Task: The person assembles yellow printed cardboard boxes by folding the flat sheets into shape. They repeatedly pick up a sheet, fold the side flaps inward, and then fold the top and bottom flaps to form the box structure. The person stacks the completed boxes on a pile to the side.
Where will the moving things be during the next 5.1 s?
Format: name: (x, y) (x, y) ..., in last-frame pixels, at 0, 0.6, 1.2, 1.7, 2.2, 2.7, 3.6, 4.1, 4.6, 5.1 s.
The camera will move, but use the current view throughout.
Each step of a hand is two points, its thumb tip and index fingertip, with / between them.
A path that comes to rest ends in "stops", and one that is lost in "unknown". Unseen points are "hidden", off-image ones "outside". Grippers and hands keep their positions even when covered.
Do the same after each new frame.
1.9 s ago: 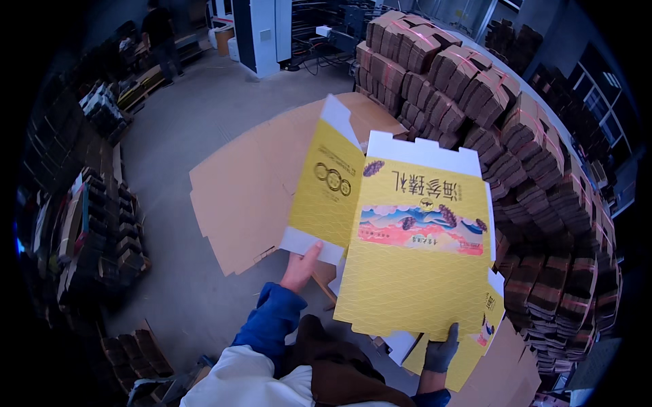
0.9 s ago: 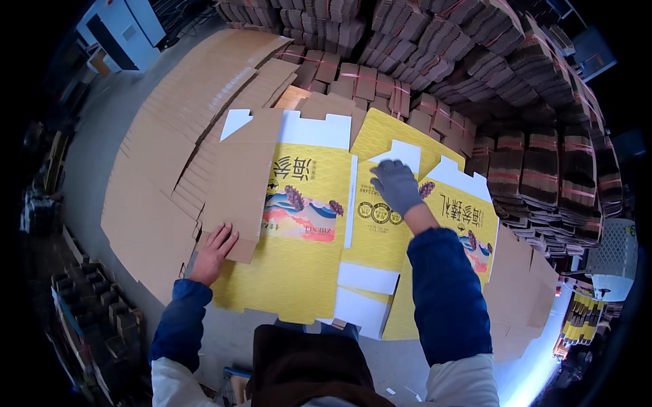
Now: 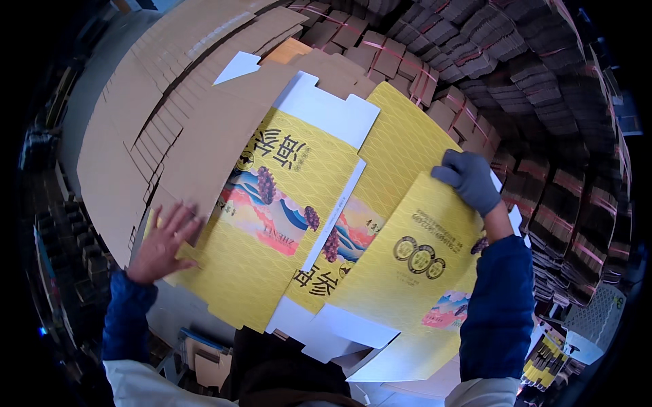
yellow printed cardboard box sheet: (255, 209) (247, 196) (254, 200) (256, 198) (254, 200) (246, 208) (247, 207) (248, 205) (255, 201) (254, 202)
yellow printed cardboard box sheet: (433, 290) (394, 273) (393, 283) (385, 281) (386, 285) (381, 287) (380, 285) (381, 286) (387, 283) (387, 283)
left hand: (194, 262)/(198, 220) (272, 301)/(271, 272) (283, 321)/(283, 304) (274, 313)/(285, 294) (274, 314)/(286, 294) (278, 312)/(286, 292) (275, 306)/(283, 286) stops
right hand: (431, 170)/(446, 170) (370, 178)/(389, 177) (380, 183)/(394, 185) (376, 182)/(390, 184) (377, 181)/(391, 181) (384, 175)/(398, 177) (387, 174)/(402, 176) (387, 174)/(402, 176) (376, 181)/(392, 182) (372, 184)/(384, 178)

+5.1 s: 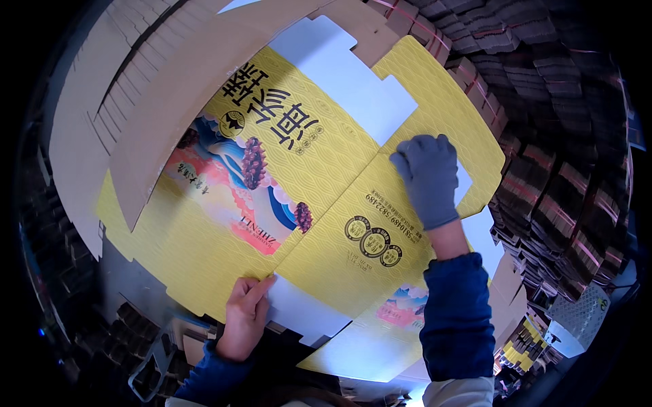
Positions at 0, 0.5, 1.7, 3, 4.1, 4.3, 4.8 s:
yellow printed cardboard box sheet: (239, 175) (228, 168) (228, 169) (230, 163) (244, 222) (254, 225) (269, 164)
yellow printed cardboard box sheet: (399, 280) (431, 303) (402, 300) (403, 300) (469, 354) (439, 294) (426, 283)
left hand: (263, 298)/(273, 280) (290, 281)/(301, 258) (246, 215)/(250, 196) (141, 193)/(148, 183) unknown
right hand: (389, 159)/(404, 154) (342, 180)/(361, 158) (283, 158)/(311, 125) (334, 354)/(337, 343) (556, 253)/(562, 257) (508, 276)/(522, 267) (442, 351)/(443, 354)

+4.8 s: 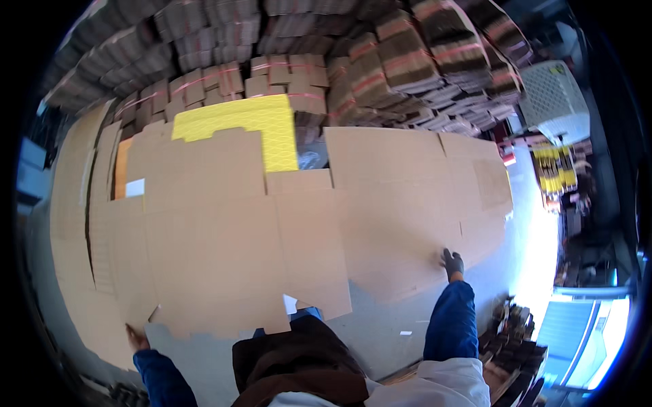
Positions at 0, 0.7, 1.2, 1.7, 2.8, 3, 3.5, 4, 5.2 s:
yellow printed cardboard box sheet: (199, 239) (192, 237) (163, 250) (165, 244) (161, 247) stops
yellow printed cardboard box sheet: (372, 219) (365, 219) (341, 233) (236, 224) (231, 229) (233, 228) (234, 227) (236, 227) (240, 224)
left hand: (119, 321)/(125, 315) (98, 315)/(96, 304) (112, 325)/(103, 311) (187, 335)/(179, 316) (195, 332)/(188, 313) (193, 333)/(190, 310) stops
right hand: (442, 251)/(449, 253) (451, 249)/(448, 250) (447, 291)/(444, 232) (241, 328)/(230, 308) (245, 328)/(236, 327) (246, 327)/(238, 326) (248, 327)/(239, 326) (248, 326)/(240, 326) (252, 325)/(245, 322)

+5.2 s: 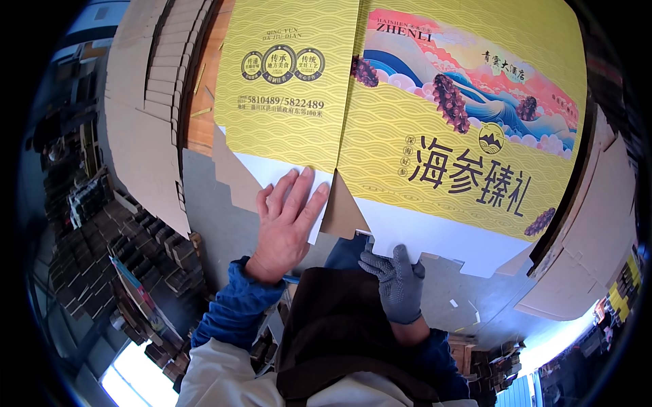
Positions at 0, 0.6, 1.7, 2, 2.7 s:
right hand: (400, 248)/(389, 236) (402, 249)/(390, 236) (369, 249)/(376, 213) (330, 103)/(341, 50) (337, 99)/(345, 52)

